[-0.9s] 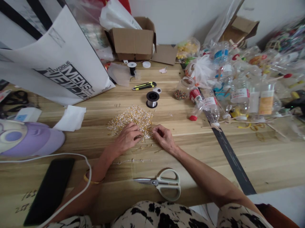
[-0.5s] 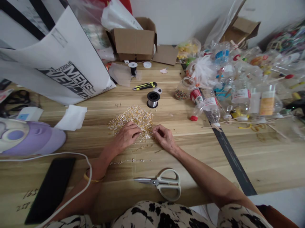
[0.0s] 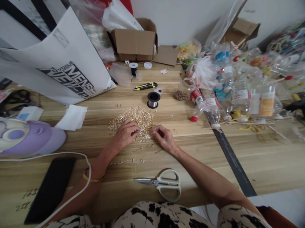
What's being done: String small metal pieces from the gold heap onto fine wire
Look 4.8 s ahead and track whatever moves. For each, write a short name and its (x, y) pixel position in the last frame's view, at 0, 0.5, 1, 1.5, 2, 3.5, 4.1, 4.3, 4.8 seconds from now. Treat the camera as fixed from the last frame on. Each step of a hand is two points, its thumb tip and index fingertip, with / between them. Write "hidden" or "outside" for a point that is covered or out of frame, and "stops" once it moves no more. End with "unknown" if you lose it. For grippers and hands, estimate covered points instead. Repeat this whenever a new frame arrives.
small gold metal piece: hidden hidden hidden hidden hidden (140, 128) (138, 126) (131, 121) hidden
left hand: (139, 131)/(140, 132) (140, 132)/(141, 133) (142, 133)/(142, 133) (142, 132)/(142, 135) (142, 133)/(142, 135) (141, 127)/(142, 130) (140, 125)/(138, 129) (131, 121)/(130, 123) (109, 114)/(100, 109)

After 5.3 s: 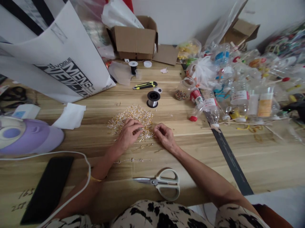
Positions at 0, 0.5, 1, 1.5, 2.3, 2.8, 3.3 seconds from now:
left hand: (142, 129)/(144, 128) (143, 131)/(146, 130) (140, 128)/(142, 129) (127, 121)/(129, 121) (125, 119)/(126, 120) (124, 120)/(125, 120) (120, 132)/(122, 135)

